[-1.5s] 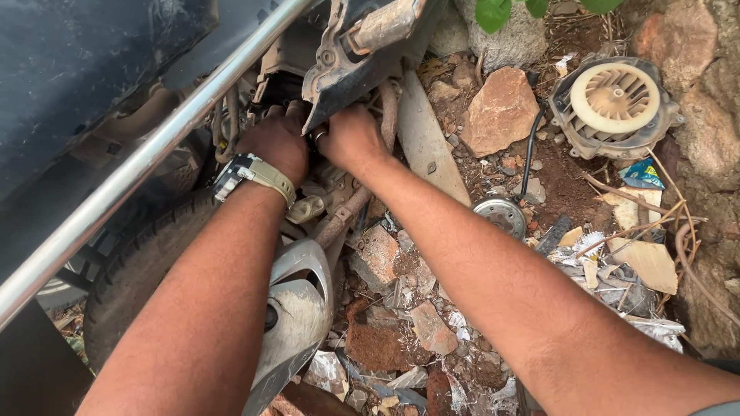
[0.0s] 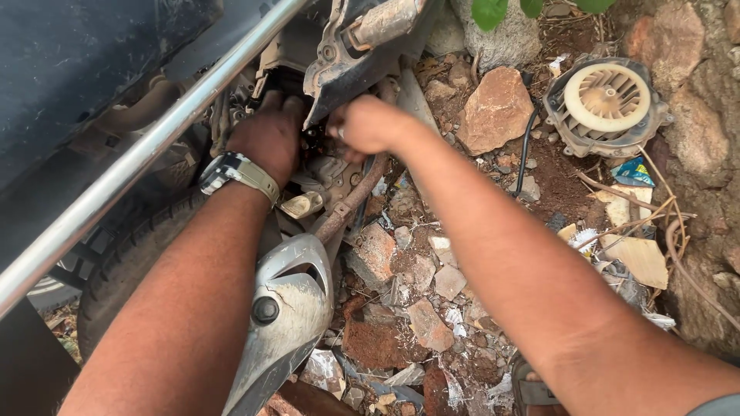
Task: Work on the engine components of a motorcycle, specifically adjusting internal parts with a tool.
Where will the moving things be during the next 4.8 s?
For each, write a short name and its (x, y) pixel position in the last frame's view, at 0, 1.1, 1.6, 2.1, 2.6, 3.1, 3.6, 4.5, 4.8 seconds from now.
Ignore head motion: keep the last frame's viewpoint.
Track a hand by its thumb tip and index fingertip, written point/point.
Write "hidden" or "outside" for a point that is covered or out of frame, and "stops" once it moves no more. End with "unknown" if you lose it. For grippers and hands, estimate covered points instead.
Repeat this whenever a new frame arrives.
stator coil with copper windings: (314, 139) (340, 141) (340, 141) (340, 141) (340, 141) (340, 141) hidden hidden hidden
left hand: (290, 127)/(301, 109) (235, 142)/(212, 115) (282, 169)/(238, 138) (271, 162)/(230, 144) (258, 166)/(230, 171) (254, 156)/(238, 137) (334, 133)/(339, 111) (351, 121)/(340, 103) (338, 117)/(335, 114)
right hand: (333, 133)/(338, 132) (432, 101)/(428, 102) (429, 109)/(420, 110) (427, 123)/(422, 127) (436, 126)/(429, 128) (424, 120)/(410, 124) (361, 147)/(358, 119) (358, 138)/(362, 130) (375, 156)/(371, 130)

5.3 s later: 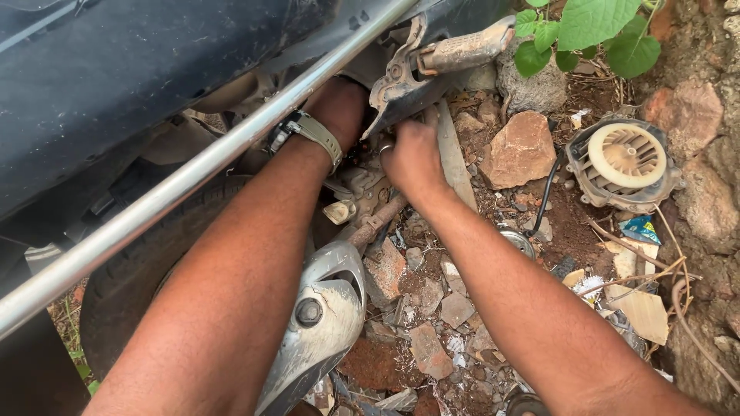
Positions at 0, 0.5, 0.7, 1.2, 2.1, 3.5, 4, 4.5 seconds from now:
stator coil with copper windings: hidden hidden hidden hidden (368, 150) (312, 147) stops
left hand: (351, 107)/(352, 112) (334, 127)/(339, 112) (345, 144)/(344, 132) (351, 125)/(350, 126) (385, 150)/(373, 122) unknown
right hand: (396, 152)/(399, 145) (379, 139)/(381, 136) (376, 143)/(376, 124) (385, 149)/(387, 144) (502, 198)/(490, 201) (492, 202)/(478, 202) (487, 202)/(474, 200) (488, 210)/(469, 201)

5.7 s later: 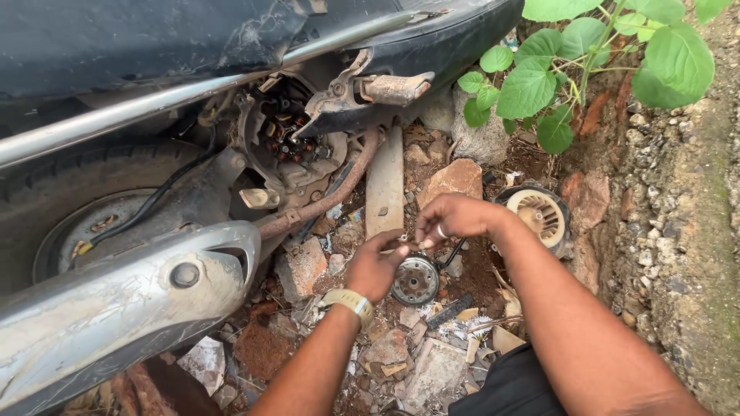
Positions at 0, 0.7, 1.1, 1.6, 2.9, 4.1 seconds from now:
small metal bolt: (410, 243) (378, 218) (376, 193) hidden hidden hidden
left hand: (405, 252)/(402, 235) (375, 226)/(376, 222) (374, 203)/(369, 193) (321, 167)/(315, 151) (325, 159)/(325, 155) (318, 156)/(315, 154)
right hand: (425, 244)/(419, 243) (388, 216)/(382, 215) (384, 193)/(381, 184) (335, 150)/(333, 138) (333, 160)/(326, 144) (326, 149)/(330, 144)

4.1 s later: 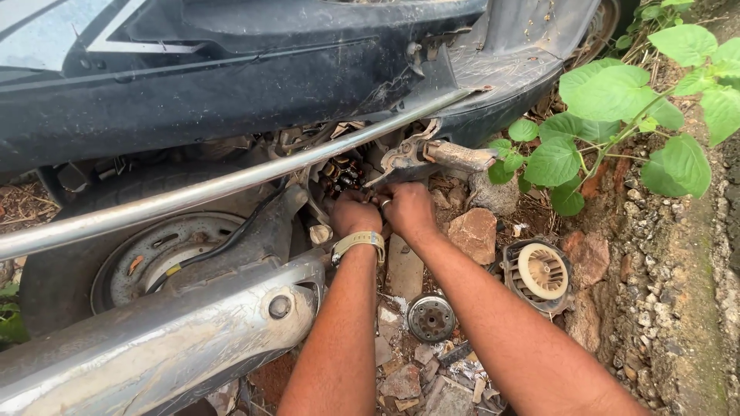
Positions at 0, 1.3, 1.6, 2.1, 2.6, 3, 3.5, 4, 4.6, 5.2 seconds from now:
stator coil with copper windings: (345, 176) (355, 183) (361, 185) (358, 181) (359, 180) (358, 181) (352, 175) stops
left hand: (368, 203)/(365, 201) (347, 192)/(354, 188) (344, 192)/(343, 186) (345, 191)/(348, 193) (346, 192)/(351, 190) (360, 197)/(358, 195) (380, 198)/(370, 192) (371, 203)/(370, 200) (368, 197)/(367, 199) (371, 192)/(368, 196)
right hand: (379, 199)/(382, 195) (379, 182)/(380, 173) (381, 181)/(382, 166) (380, 188)/(382, 178) (376, 191)/(379, 176) (386, 188)/(377, 175) (390, 190)/(388, 185) (394, 192)/(392, 187) (387, 196)/(383, 182) (387, 192)/(390, 184)

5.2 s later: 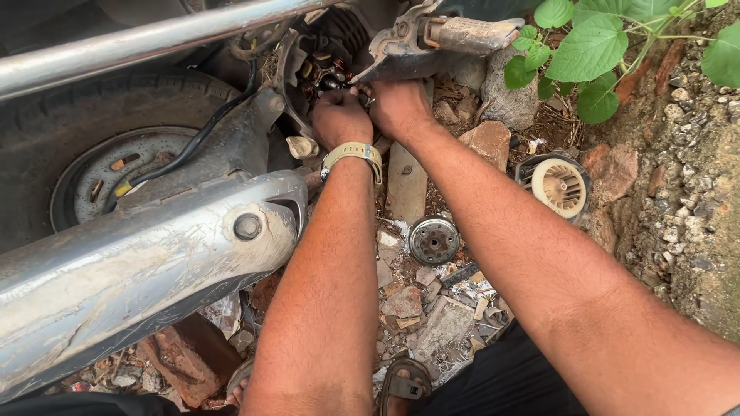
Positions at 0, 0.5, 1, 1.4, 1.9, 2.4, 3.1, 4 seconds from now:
stator coil with copper windings: (327, 77) (330, 75) (328, 79) (329, 79) (336, 80) stops
left hand: (353, 90)/(351, 97) (361, 104)/(352, 98) (354, 109)/(345, 106) (364, 107)/(359, 96) (355, 103)/(354, 102) (350, 103)/(356, 97) stops
right hand: (374, 93)/(378, 84) (372, 100)/(372, 82) (372, 91)/(374, 86) (376, 83)/(379, 84) (371, 74)/(380, 76) stops

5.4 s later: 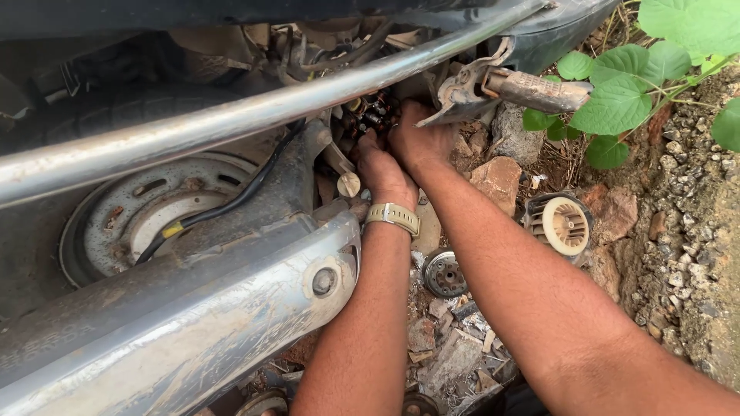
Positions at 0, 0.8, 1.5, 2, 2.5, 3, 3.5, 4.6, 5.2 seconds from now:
left hand: (367, 134)/(385, 121) (371, 135)/(388, 126) (370, 135)/(390, 123) (367, 133)/(384, 123) (378, 138)/(393, 130) (384, 140)/(391, 140) (384, 141)/(394, 140) (376, 136)/(386, 131) (375, 141)/(392, 130)

